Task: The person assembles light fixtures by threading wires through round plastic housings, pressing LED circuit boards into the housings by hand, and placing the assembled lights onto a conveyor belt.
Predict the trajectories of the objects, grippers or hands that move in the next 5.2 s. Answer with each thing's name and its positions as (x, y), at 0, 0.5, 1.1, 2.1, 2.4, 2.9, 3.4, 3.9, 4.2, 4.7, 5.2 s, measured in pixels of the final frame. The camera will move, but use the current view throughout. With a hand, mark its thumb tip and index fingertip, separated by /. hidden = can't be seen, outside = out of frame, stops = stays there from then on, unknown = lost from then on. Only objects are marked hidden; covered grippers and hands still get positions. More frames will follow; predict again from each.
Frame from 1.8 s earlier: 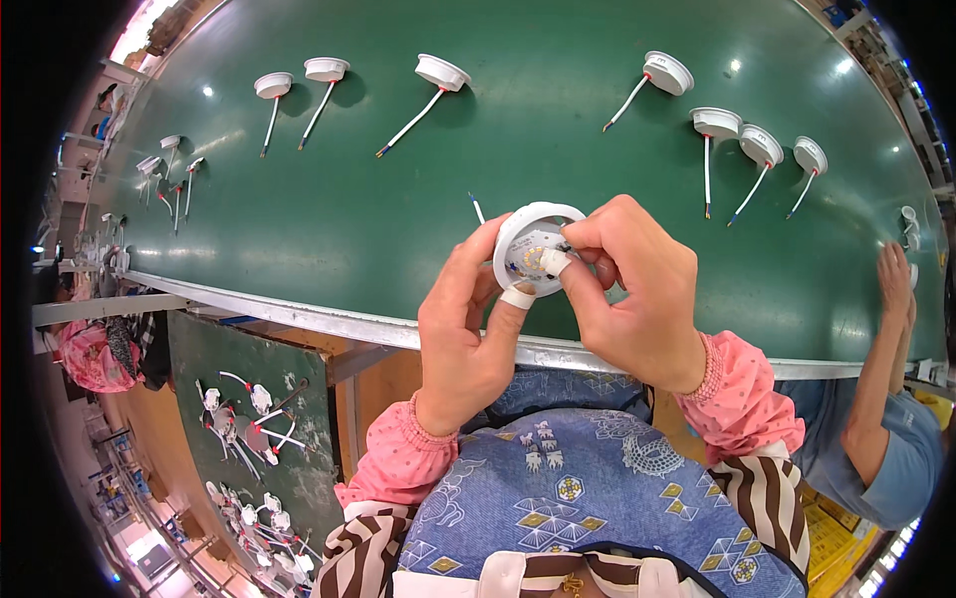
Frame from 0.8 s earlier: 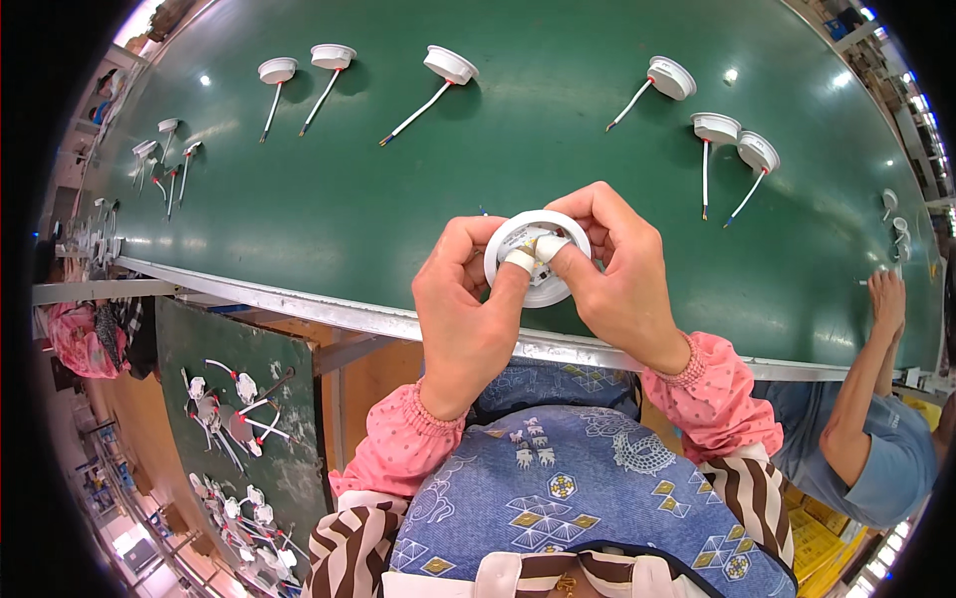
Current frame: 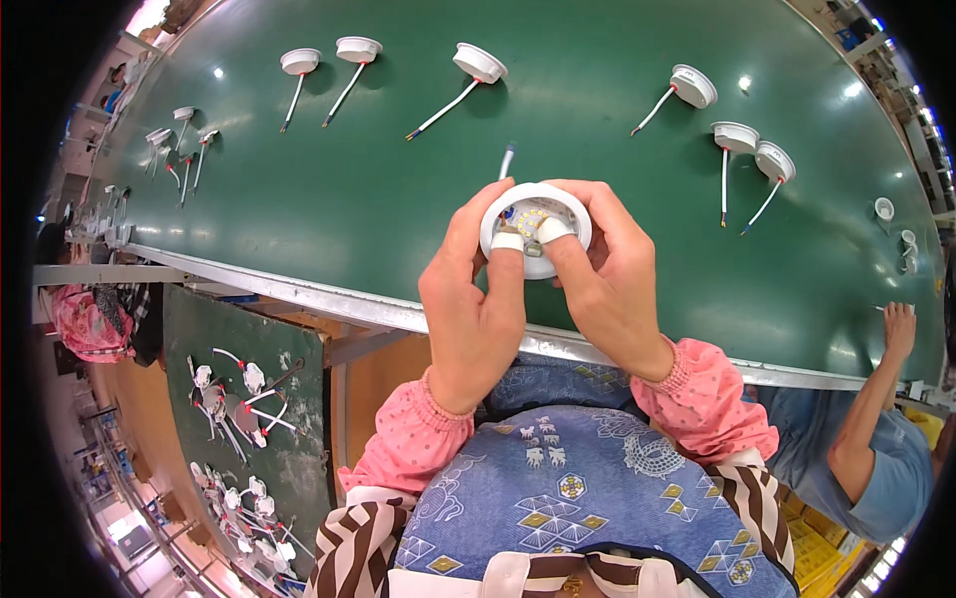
round white light with LED board and wire: (535, 230) (544, 257) (528, 241) (511, 243) (521, 238) (513, 224) (506, 241) (516, 220) (512, 226) (479, 219) (475, 223)
left hand: (505, 241)/(504, 192) (520, 241)/(527, 208) (503, 228)/(508, 196) (490, 229)/(499, 199) (490, 229)/(504, 192) (490, 243)/(488, 186) (488, 233)/(493, 203) (456, 217)/(476, 181) (481, 235)/(491, 189) (465, 223)/(444, 181) (467, 210)/(457, 203)
right hand: (551, 231)/(546, 206) (551, 238)/(552, 228) (536, 223)/(535, 216) (534, 226)/(522, 206) (531, 217)/(518, 202) (541, 209)/(527, 174) (528, 228)/(506, 199) (532, 210)/(517, 179) (527, 235)/(504, 177) (523, 231)/(503, 159) (496, 214)/(484, 196)

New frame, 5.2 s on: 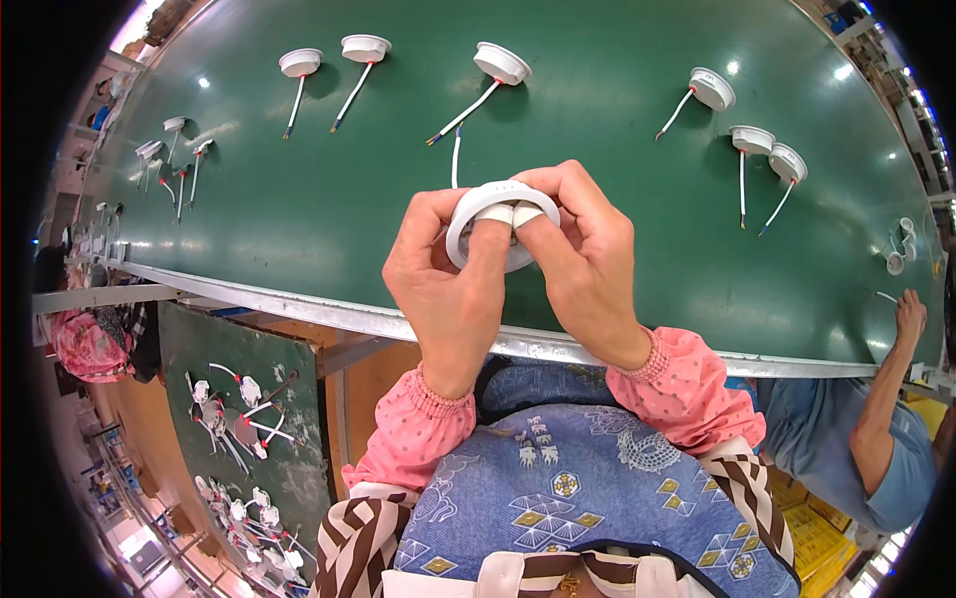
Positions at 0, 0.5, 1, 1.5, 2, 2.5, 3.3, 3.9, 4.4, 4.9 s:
round white light with LED board and wire: (502, 224) (482, 219) (502, 194) (487, 221) (480, 214) (485, 204) (527, 251) (530, 267) (563, 249) (695, 180)
left hand: (493, 210)/(482, 202) (477, 202)/(472, 201) (426, 218)/(427, 179) (482, 208)/(480, 190) (468, 199)/(480, 176) (472, 190)/(482, 167) (492, 256)/(500, 240) (500, 262)/(503, 267) (530, 241)/(538, 233) (494, 200)/(500, 186)
right hand: (524, 214)/(512, 195) (507, 216)/(496, 185) (532, 213)/(516, 169) (502, 203)/(498, 191) (501, 193)/(498, 187) (505, 184)/(502, 180) (520, 301)/(502, 182) (522, 307)/(511, 227) (558, 281)/(551, 205) (700, 205)/(687, 162)

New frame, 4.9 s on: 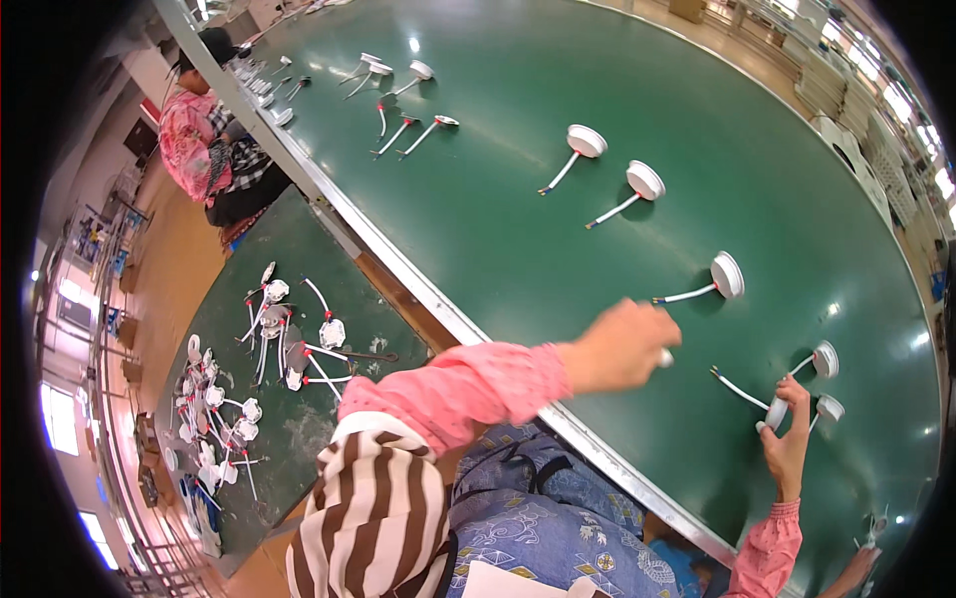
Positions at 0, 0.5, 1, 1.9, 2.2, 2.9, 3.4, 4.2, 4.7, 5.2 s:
round white light with LED board and wire: (778, 411) (793, 398) (786, 422) stops
LED circuit board with white wire: (445, 121) (447, 129) (557, 189) (641, 384) (634, 391) (673, 389) (675, 397) (636, 403) (624, 408) (647, 399)
left hand: (660, 354)/(668, 347) (432, 139)/(428, 135) (532, 193)/(533, 194) (610, 388)/(607, 394) (597, 384)/(610, 377) (556, 371)/(561, 360) (544, 373)/(562, 368) (618, 422)/(623, 397) (622, 420)/(617, 422) (607, 406)/(606, 406)
right hand: (771, 430)/(781, 396) (793, 406)/(798, 360) (701, 357)/(705, 315) (623, 412)/(634, 353) (613, 423)/(622, 365) (660, 413)/(674, 360) (655, 420)/(668, 367) (625, 428)/(639, 379) (619, 438)/(627, 391) (631, 429)/(646, 383)

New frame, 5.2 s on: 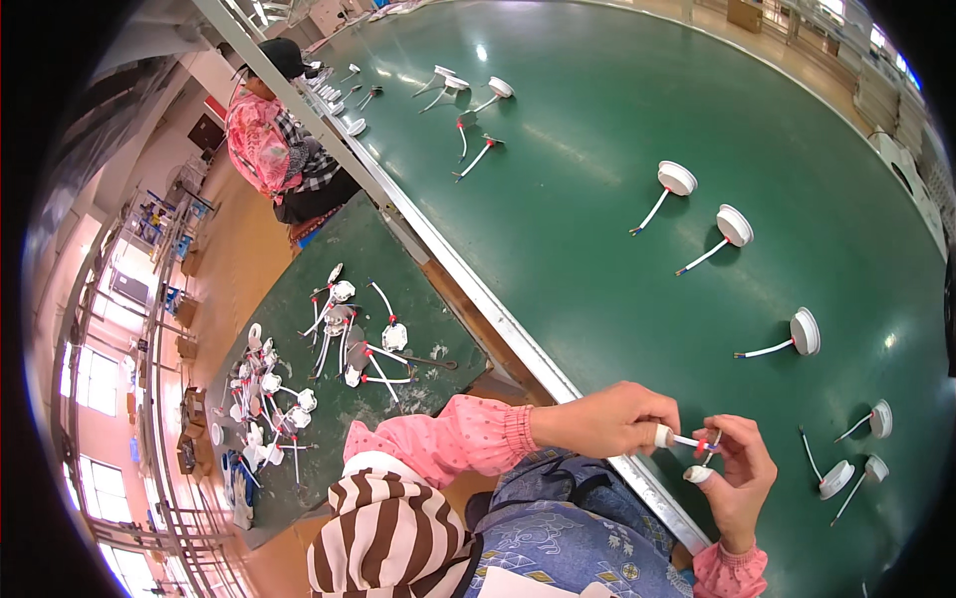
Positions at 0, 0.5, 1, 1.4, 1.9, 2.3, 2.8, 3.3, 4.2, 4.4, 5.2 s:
LED circuit board with white wire: (711, 447) (703, 472) (719, 485) (737, 437) (759, 416) (748, 406) (748, 414) (758, 405) (700, 362) (657, 318) hidden
left hand: (669, 445)/(667, 443) (647, 454)/(655, 450) (618, 439)/(628, 430) (635, 354)/(643, 346) (602, 195)/(604, 192) (604, 203)/(605, 202) (600, 200)/(601, 199) (608, 209)/(608, 209) (500, 161)/(497, 145) (410, 165)/(400, 157) (382, 137)/(366, 134)
right hand: (687, 470)/(711, 425) (715, 466)/(700, 458) (727, 483)/(727, 470) (740, 435)/(745, 426) (761, 417)/(769, 407) (753, 410)/(760, 400) (747, 416)/(754, 407) (756, 404)/(764, 405) (698, 358)/(705, 356) (656, 312)/(662, 315) (627, 283)/(642, 302)

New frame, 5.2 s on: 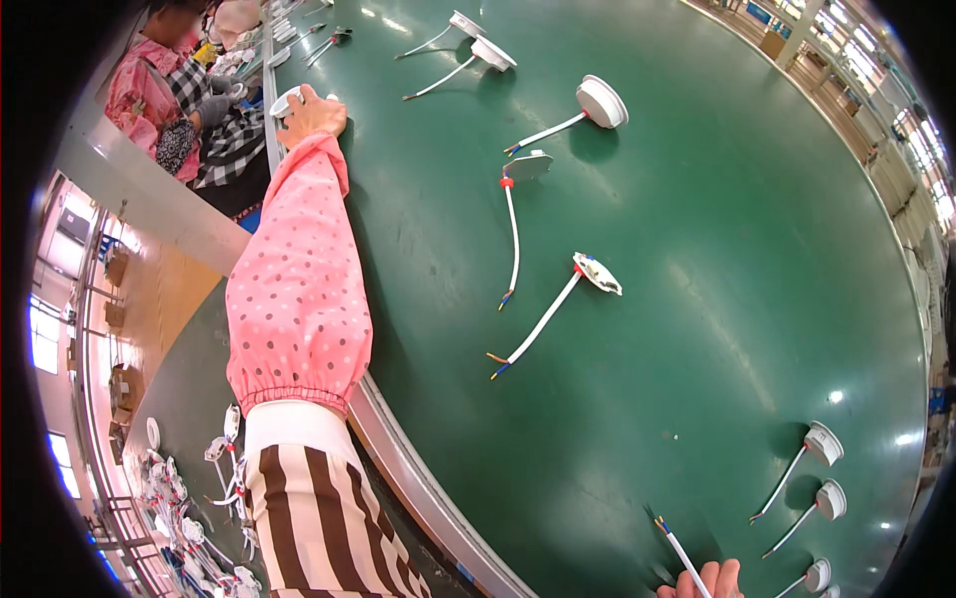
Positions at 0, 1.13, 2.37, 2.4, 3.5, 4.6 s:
round white plastic housing: (288, 102) (296, 85) outside outside outside hidden
left hand: (329, 100)/(306, 91) (337, 101)/(323, 99) outside outside outside outside
right hand: outside outside/(717, 592) outside outside unknown

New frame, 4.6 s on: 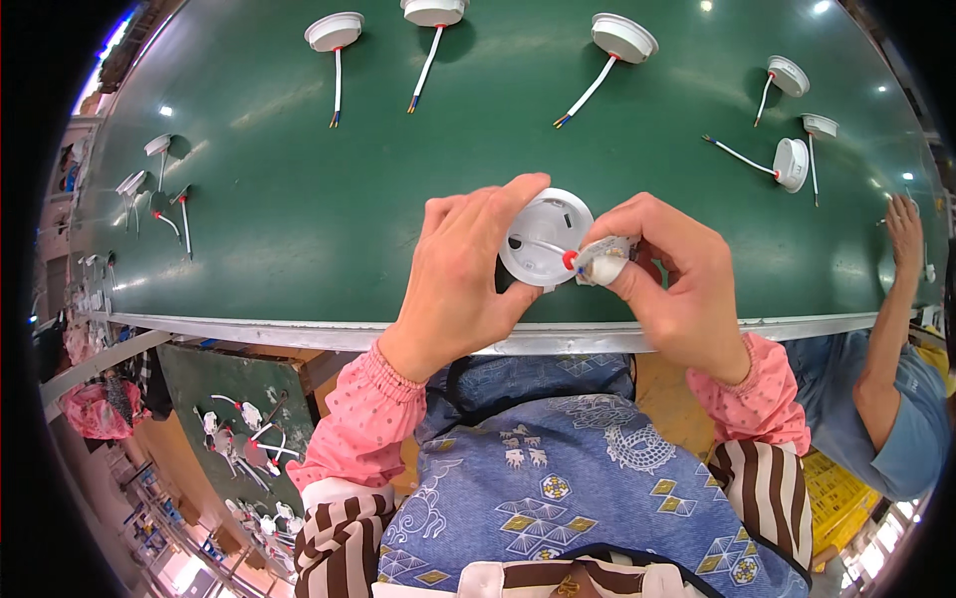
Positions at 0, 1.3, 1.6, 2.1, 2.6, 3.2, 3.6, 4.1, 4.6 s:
LED circuit board with white wire: (600, 260) (592, 271) (601, 265) (588, 294) (541, 300) (494, 306) (547, 334) (619, 372) (612, 404)
round white plastic housing: (545, 236) (576, 257) (580, 254) (566, 292) (537, 318) (485, 309) (441, 300) (615, 373) (610, 397)
left hand: (535, 271)/(546, 182) (528, 289)/(560, 183) (522, 266)/(545, 216) (517, 320)/(527, 304) (492, 357)/(504, 346) (455, 327)/(453, 317) (434, 314)/(458, 300) (581, 380)/(562, 356) (566, 395)/(574, 386)
right hand: (606, 269)/(596, 243) (587, 277)/(575, 249) (600, 277)/(593, 248) (573, 332)/(536, 249) (553, 366)/(503, 294) (491, 347)/(448, 270) (447, 338)/(435, 265) (593, 441)/(662, 360) (635, 423)/(665, 407)

